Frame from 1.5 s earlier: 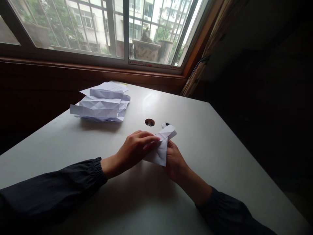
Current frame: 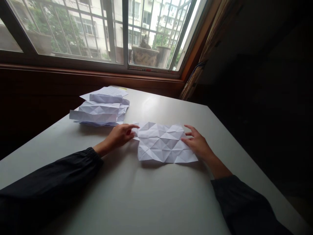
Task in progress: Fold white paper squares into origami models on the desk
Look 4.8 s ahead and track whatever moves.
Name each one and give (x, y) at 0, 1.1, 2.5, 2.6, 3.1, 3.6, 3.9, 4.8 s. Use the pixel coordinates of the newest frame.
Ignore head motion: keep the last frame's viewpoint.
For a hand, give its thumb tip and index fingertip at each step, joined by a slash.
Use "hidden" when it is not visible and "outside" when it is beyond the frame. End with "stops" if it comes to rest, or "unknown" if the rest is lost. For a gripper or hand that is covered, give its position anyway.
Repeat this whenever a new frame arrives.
creased white paper sheet: (164, 144) (150, 157) (145, 172) (149, 174) (144, 178) (131, 180) (116, 177) (114, 181)
stack of creased white papers: (100, 111) (100, 111) (100, 111) (100, 111) (100, 110) (98, 109) (97, 110) (94, 111)
left hand: (135, 134)/(138, 128) (137, 163)/(149, 153) (81, 124)/(89, 113) (76, 118)/(82, 107) (82, 120)/(91, 120) (88, 124)/(96, 119) (89, 122)/(93, 116) (83, 124)/(92, 125)
right hand: (182, 138)/(184, 127) (155, 153)/(154, 136) (157, 144)/(156, 135) (157, 144)/(156, 137) (155, 143)/(153, 138) (142, 136)/(139, 136) (129, 134)/(127, 134) (130, 138)/(126, 138)

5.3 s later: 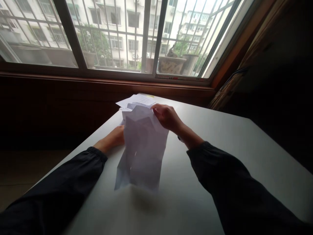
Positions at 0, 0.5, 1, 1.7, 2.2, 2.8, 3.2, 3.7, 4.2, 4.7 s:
creased white paper sheet: (143, 148) (140, 125) (138, 120) (138, 121) (145, 115) (146, 120) (141, 120) (140, 116) stops
stack of creased white papers: (128, 112) (128, 112) (128, 112) (128, 112) (128, 112) (128, 112) (128, 112) (128, 112) (135, 120) (138, 120)
left hand: (132, 136)/(132, 137) (133, 135)/(133, 135) (134, 133)/(139, 129) (134, 130)/(141, 123) (135, 131)/(139, 130) (135, 133)/(137, 133) (134, 134)/(135, 133) (131, 133)/(134, 126) (134, 131)/(136, 127) (125, 127)/(130, 119)
right hand: (154, 111)/(151, 112) (145, 108)/(144, 108) (147, 105)/(146, 104) (145, 105)/(146, 105) (158, 96)/(160, 96) (164, 117)/(167, 115) (157, 137)/(151, 127) (141, 129)/(141, 125) (138, 130)/(139, 125) (133, 128)/(135, 129)

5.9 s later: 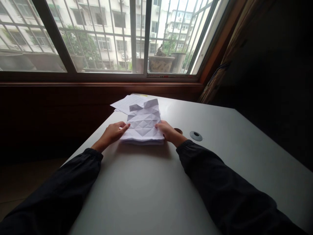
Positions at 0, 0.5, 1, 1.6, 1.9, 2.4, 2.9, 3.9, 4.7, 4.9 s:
creased white paper sheet: (143, 121) (180, 164) (201, 186) (186, 156) (187, 152) (197, 137) (190, 157) (194, 172) (191, 164) (191, 165)
stack of creased white papers: (143, 125) (183, 166) (208, 187) (189, 156) (191, 152) (202, 136) (193, 159) (198, 173) (195, 166) (195, 167)
left hand: (129, 126)/(126, 130) (158, 136)/(147, 125) (182, 141)/(175, 133) (168, 131)/(164, 135) (167, 129)/(163, 130) (167, 126)/(165, 125) (170, 142)/(162, 133) (198, 181)/(207, 162) (202, 193)/(201, 191) (206, 213)/(211, 206)
right hand: (155, 127)/(153, 125) (200, 159)/(196, 151) (215, 167)/(200, 156) (223, 146)/(211, 142) (216, 145)/(212, 140) (237, 137)/(227, 132) (215, 142)/(215, 146) (208, 147)/(204, 141) (206, 148)/(203, 143) (206, 148)/(203, 143)

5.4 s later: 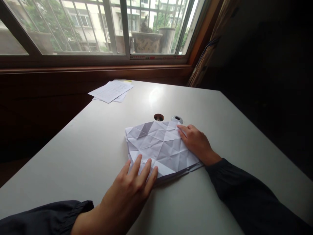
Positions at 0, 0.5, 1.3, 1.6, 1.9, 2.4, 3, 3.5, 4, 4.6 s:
creased white paper sheet: (161, 149) (160, 149) (159, 148) (159, 149) (159, 148) (160, 149) (163, 154) (163, 156) (166, 151) (161, 154)
stack of creased white papers: (161, 151) (160, 151) (159, 150) (159, 151) (160, 150) (160, 151) (163, 156) (163, 158) (166, 153) (161, 155)
left hand: (147, 181)/(158, 169) (146, 182)/(155, 170) (152, 189)/(155, 178) (152, 185)/(156, 176) (153, 186)/(157, 176) (148, 187)/(151, 171) (169, 158)/(157, 151) (165, 161)/(177, 153) (160, 168)/(171, 148) (162, 170)/(174, 152)
right hand: (180, 131)/(179, 126) (179, 131)/(178, 127) (178, 131)/(177, 126) (179, 131)/(177, 126) (178, 131)/(177, 126) (179, 132)/(178, 126) (183, 132)/(181, 127) (185, 131)/(183, 126) (142, 167)/(140, 141) (193, 119)/(185, 117)

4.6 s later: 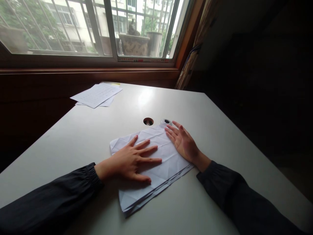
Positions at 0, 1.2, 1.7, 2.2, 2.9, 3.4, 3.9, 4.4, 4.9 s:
creased white paper sheet: (149, 164) (148, 166) (151, 168) (147, 169) (145, 168) (146, 170) (147, 169) (153, 169) (155, 169)
stack of creased white papers: (149, 166) (148, 168) (151, 170) (147, 171) (145, 170) (146, 172) (147, 172) (153, 171) (155, 171)
left hand: (149, 184)/(162, 162) (149, 187)/(161, 163) (151, 189)/(164, 165) (147, 190)/(162, 165) (146, 192)/(159, 167) (146, 192)/(159, 168) (147, 197)/(157, 167) (145, 158)/(147, 137) (144, 160)/(146, 144)
right hand: (180, 125)/(172, 122) (189, 123)/(177, 122) (159, 127)/(149, 123) (177, 128)/(173, 122) (180, 148)/(176, 140) (191, 142)/(190, 139) (171, 198)/(161, 192) (178, 193)/(166, 192) (184, 159)/(182, 141)

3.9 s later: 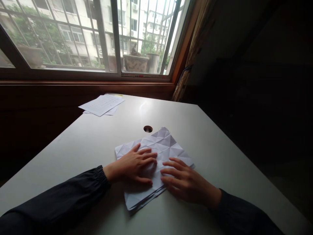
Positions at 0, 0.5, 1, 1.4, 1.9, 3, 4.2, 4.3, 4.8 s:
creased white paper sheet: (152, 166) (156, 166) (157, 167) (156, 168) (153, 160) (156, 133) (149, 136) (148, 137) (148, 139)
stack of creased white papers: (152, 168) (156, 167) (157, 168) (156, 169) (154, 161) (156, 133) (149, 136) (148, 137) (148, 139)
left hand: (152, 186)/(159, 164) (149, 157)/(151, 141) (148, 160)/(150, 147) (147, 159)/(149, 146) (140, 144)/(138, 143) (135, 130)/(137, 129) (129, 133)/(125, 124) (127, 131)/(120, 119) (127, 131)/(129, 127)
right hand: (170, 187)/(163, 183) (175, 184)/(166, 183) (179, 158)/(177, 144) (168, 141)/(170, 145) (174, 133)/(169, 131) (182, 129)/(181, 129) (169, 136)/(168, 134) (169, 136)/(168, 134) (167, 139)/(165, 134)

